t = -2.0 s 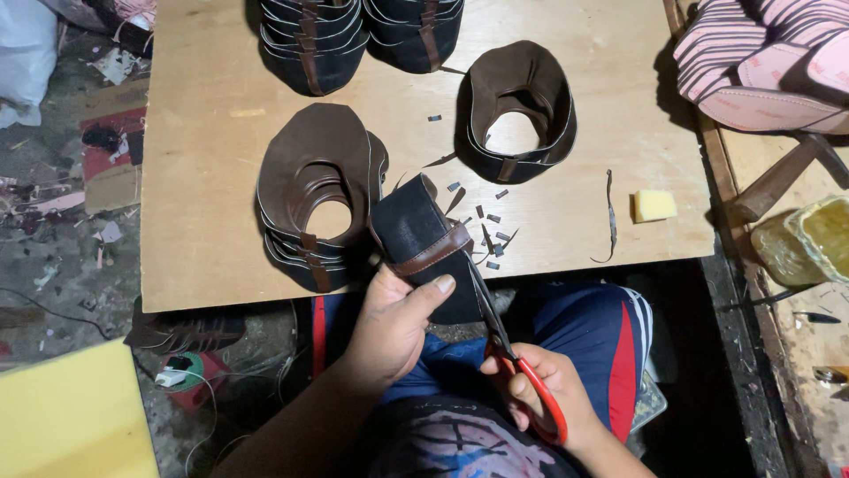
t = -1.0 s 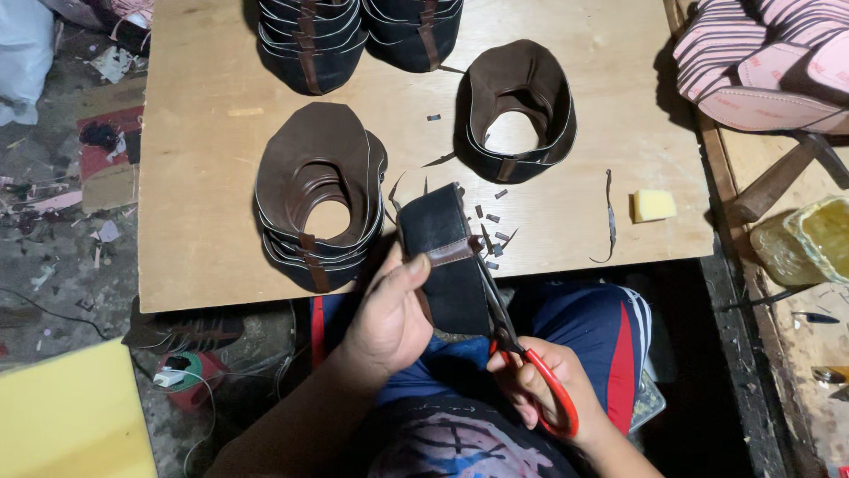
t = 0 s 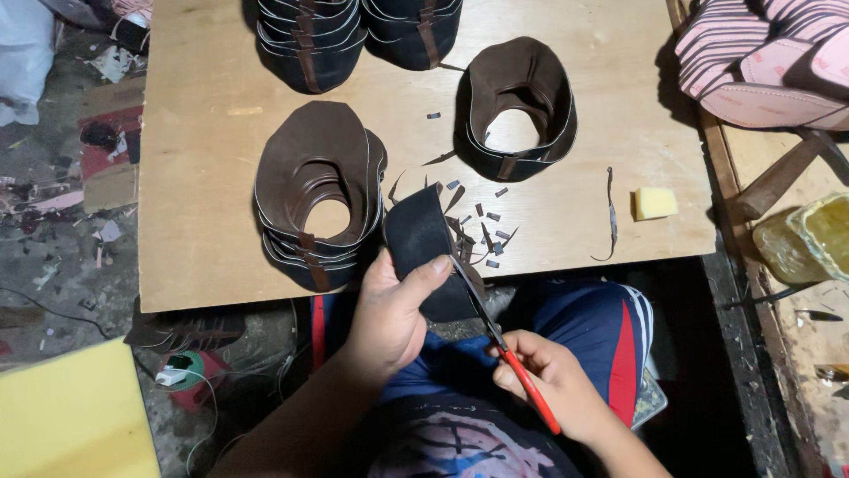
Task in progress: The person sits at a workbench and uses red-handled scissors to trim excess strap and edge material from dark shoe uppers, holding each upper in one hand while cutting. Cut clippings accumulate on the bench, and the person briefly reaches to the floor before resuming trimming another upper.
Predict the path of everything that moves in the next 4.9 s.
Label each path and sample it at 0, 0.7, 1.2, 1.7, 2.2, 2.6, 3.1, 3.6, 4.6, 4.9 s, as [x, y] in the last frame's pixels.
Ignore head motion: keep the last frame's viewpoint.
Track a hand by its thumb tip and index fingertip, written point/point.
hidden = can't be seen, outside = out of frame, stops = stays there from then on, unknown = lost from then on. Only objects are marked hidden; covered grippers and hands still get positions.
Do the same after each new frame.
red-handled scissors: [500, 344] [510, 336] [510, 335] [508, 338] [513, 328] [511, 333] [512, 340] [548, 275] [513, 258] [499, 257]
dark shoe upper with brown strap: [427, 252] [450, 272] [453, 272] [456, 272] [458, 268] [444, 255] [443, 259] [470, 244] [514, 99] [514, 99]
left hand: [444, 263]/[440, 222] [460, 271]/[454, 242] [461, 274]/[457, 243] [470, 277]/[470, 246] [475, 286]/[476, 249] [470, 284]/[463, 238] [463, 279]/[456, 233] [478, 309]/[488, 273] [381, 231]/[358, 218] [376, 230]/[361, 227]
right hand: [494, 374]/[489, 357] [510, 357]/[482, 347] [520, 354]/[477, 350] [509, 358]/[480, 352] [505, 344]/[491, 346] [496, 364]/[497, 345] [503, 363]/[500, 350] [524, 318]/[536, 275] [502, 288]/[511, 260] [490, 284]/[499, 258]

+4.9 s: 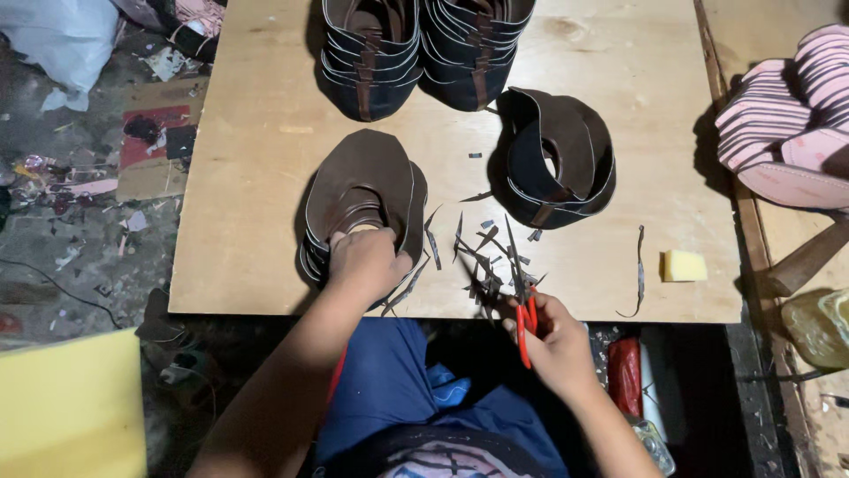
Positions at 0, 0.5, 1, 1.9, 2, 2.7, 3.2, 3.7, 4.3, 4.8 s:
red-handled scissors: [521, 297] [539, 329] [557, 345] [533, 376] [525, 380] stops
dark shoe upper with brown strap: [359, 194] [352, 189] [488, 258] [470, 307] [470, 305] [473, 301] [465, 279] stops
left hand: [403, 256]/[387, 250] [387, 248]/[381, 246] [455, 308]/[481, 284] [483, 327]/[488, 274] [486, 324]/[487, 269] [492, 335]/[503, 282] [460, 298]/[457, 235] [467, 302]/[458, 241] [463, 297]/[450, 236] [465, 301]/[458, 245]
right hand: [510, 324]/[521, 298] [544, 364]/[554, 335] [526, 349]/[551, 314] [525, 419]/[514, 381] [518, 423]/[508, 393] [531, 421]/[505, 397] [516, 425]/[501, 397] [523, 418]/[500, 404] [518, 408]/[500, 399] [514, 416]/[511, 411]

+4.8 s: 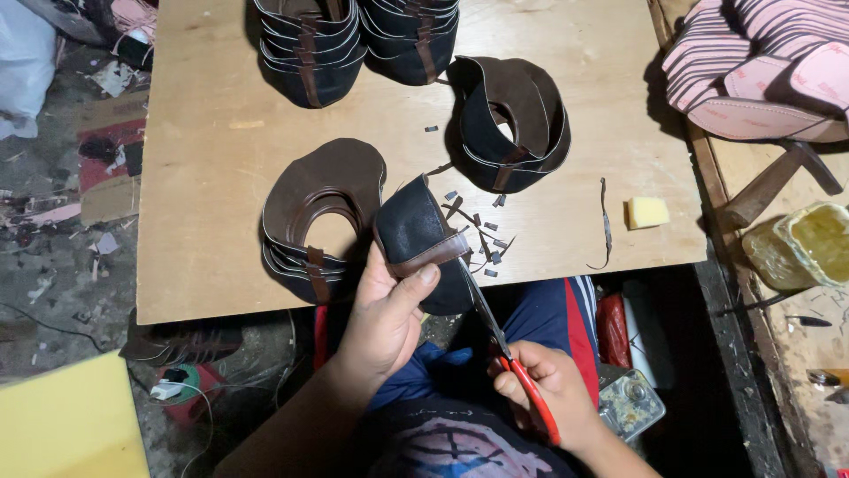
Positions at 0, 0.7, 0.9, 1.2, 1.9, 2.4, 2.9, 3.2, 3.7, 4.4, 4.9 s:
red-handled scissors: [505, 349] [507, 310] [491, 329] [512, 338] [496, 330] [494, 332] [508, 321] [500, 327] [558, 293] [495, 124] [492, 138]
dark shoe upper with brown strap: [422, 247] [446, 242] [433, 240] [407, 236] [435, 270] [436, 274] [437, 265] [428, 253] [478, 262] [509, 94] [510, 106]
left hand: [431, 271]/[418, 217] [482, 304]/[483, 283] [465, 291]/[467, 268] [429, 255]/[423, 218] [454, 287]/[437, 236] [459, 298]/[441, 241] [457, 292]/[443, 236] [459, 282]/[443, 226] [498, 332]/[493, 258] outside/[521, 451] [374, 282]/[377, 253]
right hand: [499, 380]/[497, 377] [498, 312]/[518, 289] [479, 344]/[487, 309] [501, 374]/[501, 349] [488, 358]/[479, 349] [486, 356]/[481, 347] [496, 347]/[491, 338] [486, 358]/[492, 346] [514, 334]/[530, 307] [500, 150]/[515, 123] [510, 143]/[516, 125]

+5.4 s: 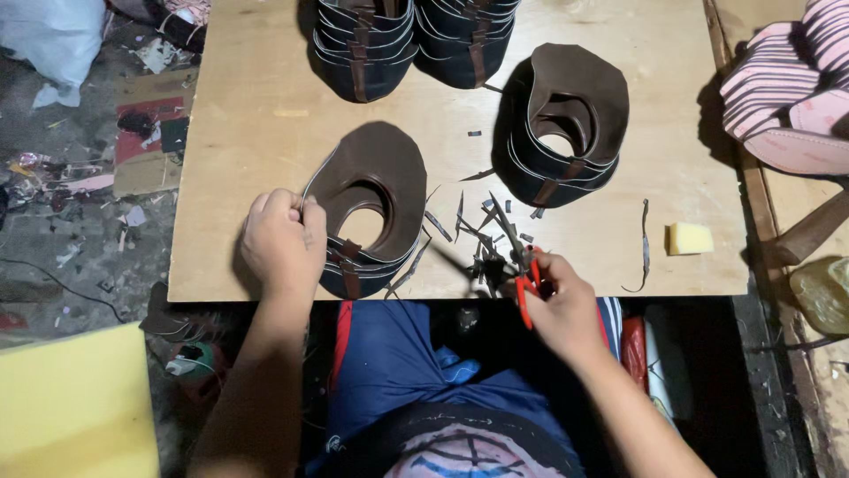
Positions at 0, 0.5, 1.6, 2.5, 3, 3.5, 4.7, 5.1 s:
red-handled scissors: [520, 262] [464, 259] [547, 319] [516, 350] [520, 356] [521, 360] [523, 328] [525, 340]
dark shoe upper with brown strap: [365, 193] [469, 165] [450, 251] [451, 250] [457, 254] [459, 257] [468, 259] [457, 267]
left hand: [314, 196]/[301, 209] [390, 189]/[377, 205] [474, 295]/[466, 236] [476, 287]/[460, 228] [478, 298]/[471, 240] [477, 306]/[484, 251] [502, 317]/[502, 290] [468, 293]/[473, 253]
right hand: [514, 284]/[526, 259] [460, 286]/[470, 257] [531, 360]/[523, 320] [510, 387]/[500, 365] [518, 389]/[499, 372] [549, 382]/[499, 388] [502, 329]/[533, 309] [512, 369]/[514, 348]

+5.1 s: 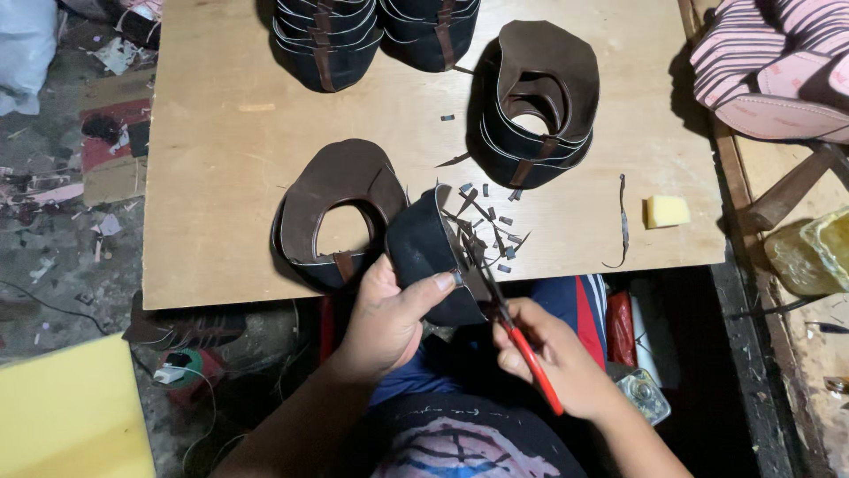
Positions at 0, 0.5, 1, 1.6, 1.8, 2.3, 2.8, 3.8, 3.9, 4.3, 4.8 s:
red-handled scissors: [508, 323] [493, 332] [494, 336] [495, 329] [499, 332] [506, 334] [554, 294] [518, 199] [483, 257] [543, 290] [507, 344]
dark shoe upper with brown strap: [432, 255] [435, 281] [437, 278] [444, 290] [452, 294] [434, 255] [466, 270] [550, 67] stops
dark shoe upper with brown strap: [340, 206] [340, 206] [340, 206] [340, 206] [340, 206] [340, 206] [340, 206] [392, 221] [418, 241] [453, 271] [436, 275]
left hand: [447, 281]/[450, 239] [449, 280]/[439, 241] [452, 282]/[441, 228] [464, 305]/[454, 244] [469, 308]/[459, 252] [459, 275]/[439, 222] [484, 314]/[495, 269] [410, 279]/[411, 268] [436, 286]/[431, 268] [467, 308]/[476, 274] [460, 298]/[460, 250]
right hand: [496, 353]/[498, 332] [486, 359]/[479, 349] [492, 361]/[477, 348] [494, 357]/[481, 349] [494, 357]/[483, 351] [492, 368]/[495, 331] [511, 345]/[529, 316] [507, 245]/[509, 210] [501, 298]/[496, 257] [497, 330]/[518, 287] [514, 390]/[493, 363]

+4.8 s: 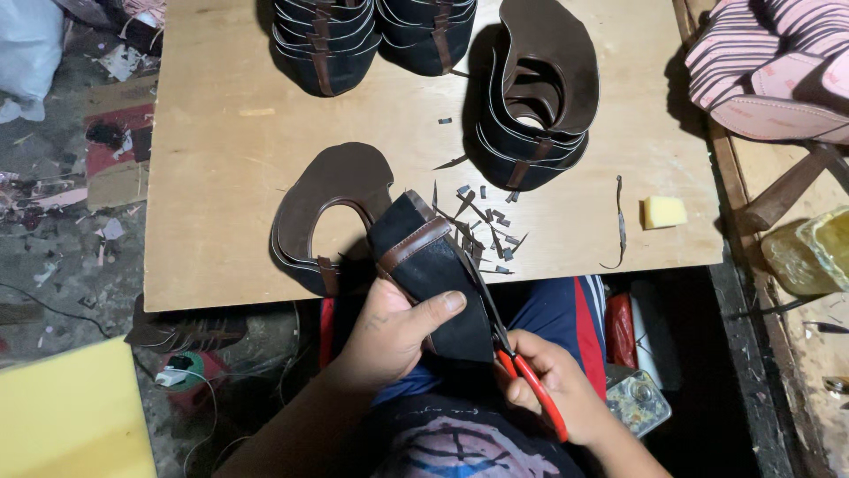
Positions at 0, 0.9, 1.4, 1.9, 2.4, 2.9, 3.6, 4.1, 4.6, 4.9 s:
red-handled scissors: [505, 345] [503, 347] [500, 346] [496, 340] [498, 339] [500, 339] [514, 329] [516, 337] [760, 186] [556, 79]
dark shoe upper with brown strap: [431, 275] [430, 269] [410, 247] [425, 258] [432, 256] [439, 270] [439, 267] [442, 270] [642, 138] [569, 47]
left hand: [457, 298]/[457, 251] [444, 303]/[447, 239] [418, 276]/[408, 213] [438, 293]/[428, 229] [423, 271]/[426, 221] [432, 285]/[435, 230] [430, 279]/[431, 223] [434, 282]/[435, 225] [403, 280]/[395, 252] [354, 272]/[349, 250]
right hand: [511, 391]/[492, 364] [503, 386]/[489, 366] [503, 377]/[485, 371] [506, 366]/[479, 363] [498, 366]/[481, 356] [498, 368]/[483, 359] [501, 362]/[502, 348] [500, 366]/[503, 344] [670, 227]/[722, 191] [561, 125]/[575, 94]

